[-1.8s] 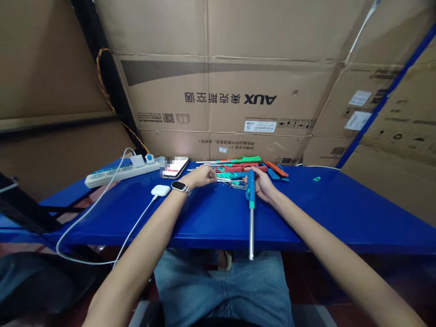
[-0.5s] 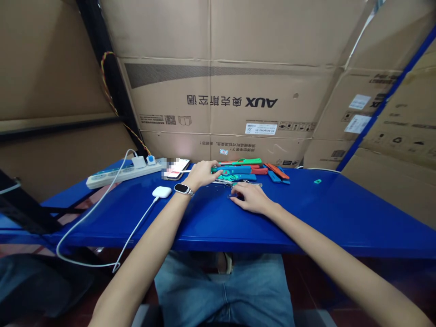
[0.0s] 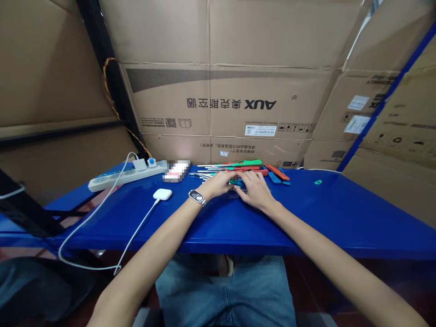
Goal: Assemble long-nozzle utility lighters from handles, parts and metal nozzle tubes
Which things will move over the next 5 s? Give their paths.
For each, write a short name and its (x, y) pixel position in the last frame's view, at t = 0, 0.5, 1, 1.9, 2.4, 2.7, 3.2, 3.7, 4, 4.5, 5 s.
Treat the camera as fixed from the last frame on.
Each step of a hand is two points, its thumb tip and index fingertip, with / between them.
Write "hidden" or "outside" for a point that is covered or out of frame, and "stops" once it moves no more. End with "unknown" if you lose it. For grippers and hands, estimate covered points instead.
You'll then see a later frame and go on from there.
blue long-nozzle lighter: (236, 181) (235, 180) (234, 178) (236, 181) (240, 180) (239, 180) (241, 179) (246, 177) (244, 177) (236, 173) (233, 171)
metal nozzle tube: (207, 174) (225, 176) hidden hidden hidden (229, 175) (232, 175) (235, 170) (232, 170) (220, 152) (216, 152)
left hand: (232, 184)/(239, 178) (229, 177)/(230, 175) (232, 180)/(235, 175) (234, 182)/(235, 179) (236, 183)/(238, 179) (222, 172)/(223, 171) (229, 166)/(225, 173) (222, 174)/(228, 171) (227, 176)/(228, 175) (234, 165)/(230, 168) (230, 162)/(227, 165)
right hand: (235, 186)/(234, 174) (236, 183)/(236, 184) (237, 184)/(236, 185) (235, 185)/(233, 185) (236, 183)/(236, 185) (242, 182)/(240, 183) (242, 181)/(240, 183) (246, 178)/(245, 180) (244, 180)/(242, 181) (239, 184)/(235, 172) (237, 180)/(233, 175)

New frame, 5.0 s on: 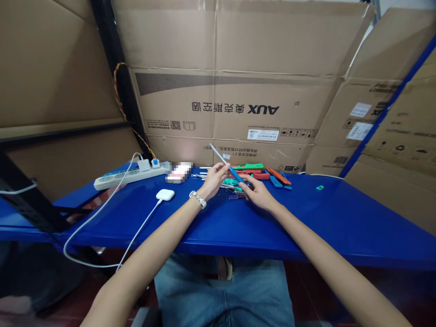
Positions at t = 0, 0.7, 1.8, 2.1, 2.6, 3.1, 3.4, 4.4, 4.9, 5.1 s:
metal nozzle tube: (219, 155) (220, 158) (216, 166) (213, 165) (208, 164) (209, 165) (212, 166) stops
left hand: (232, 165)/(229, 168) (236, 173)/(235, 173) (234, 171)/(232, 175) (231, 170)/(230, 174) (226, 168)/(225, 172) (229, 169)/(226, 174) (229, 170)/(226, 176) (229, 171)/(227, 175) (227, 169)/(222, 176) (227, 171)/(224, 173)
right hand: (239, 183)/(235, 178) (239, 182)/(235, 179) (238, 183)/(234, 179) (237, 180)/(232, 178) (230, 177)/(229, 178) unknown

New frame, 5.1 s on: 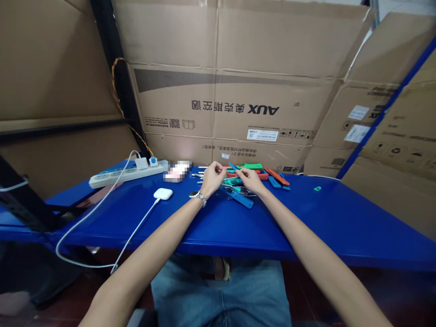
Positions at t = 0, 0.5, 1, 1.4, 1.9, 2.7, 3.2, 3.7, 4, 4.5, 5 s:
blue long-nozzle lighter: (234, 167) (236, 166) (247, 167) (269, 171) (260, 184) (272, 173) (277, 166) (279, 174) (281, 179) stops
blue handle shell half: (240, 199) (240, 199) (240, 199) (240, 199) (244, 201) (262, 182) (272, 177) hidden hidden hidden hidden
blue long-nozzle lighter: hidden hidden hidden hidden hidden hidden hidden (240, 181) (240, 181) (236, 179) (245, 166)
left hand: (226, 170)/(223, 172) (233, 178)/(237, 178) (229, 180)/(229, 173) (254, 178)/(257, 172) (229, 200)/(243, 195) (251, 173)/(255, 171) (265, 179)/(264, 173) (239, 186)/(236, 184) (231, 197)/(232, 187) (233, 195)/(234, 185) (232, 189)/(233, 182)
right hand: (235, 169)/(237, 177) (239, 166)/(235, 173) (248, 168)/(246, 173) (266, 176)/(268, 180) (255, 184)/(256, 190) (255, 187)/(256, 174) (274, 173)/(276, 166) (263, 175)/(261, 169) (249, 177)/(247, 171) (243, 183)/(243, 179) (253, 174)/(251, 171)

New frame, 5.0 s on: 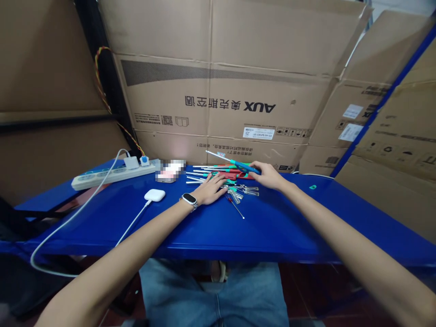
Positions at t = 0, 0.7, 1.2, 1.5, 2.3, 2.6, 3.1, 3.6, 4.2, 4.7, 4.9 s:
small red-handled screwdriver: (232, 202) (232, 202) (237, 209) (237, 204) (253, 174) (251, 180) (247, 182) stops
blue long-nozzle lighter: (241, 166) (223, 188) (215, 206) stops
left hand: (228, 189)/(229, 182) (216, 191)/(205, 196) (222, 213)/(222, 205) (222, 206)/(220, 206) (241, 208)/(236, 201) (241, 209)/(235, 203) stops
right hand: (250, 174)/(247, 171) (233, 199)/(225, 190) (235, 194)/(233, 198) (229, 201)/(234, 201) (244, 173)/(248, 174) (242, 176)/(242, 182) (239, 181)/(242, 186) (239, 182)/(243, 186) (237, 186)/(248, 185) (238, 187)/(249, 188) (239, 187)/(246, 188)

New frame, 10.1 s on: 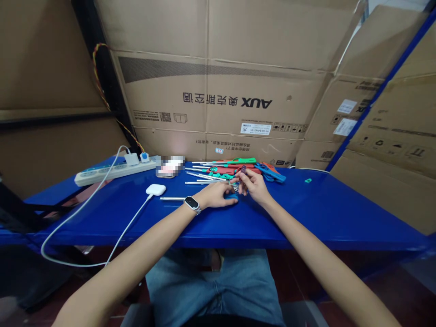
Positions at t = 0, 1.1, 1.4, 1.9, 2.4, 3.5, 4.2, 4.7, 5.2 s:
left hand: (237, 202)/(232, 198) (237, 202)/(236, 196) (237, 202)/(232, 197) (238, 202)/(230, 196) (245, 168)/(247, 169) (245, 168)/(245, 169) (245, 166)/(248, 170) (247, 171)/(240, 170) (244, 167)/(248, 170)

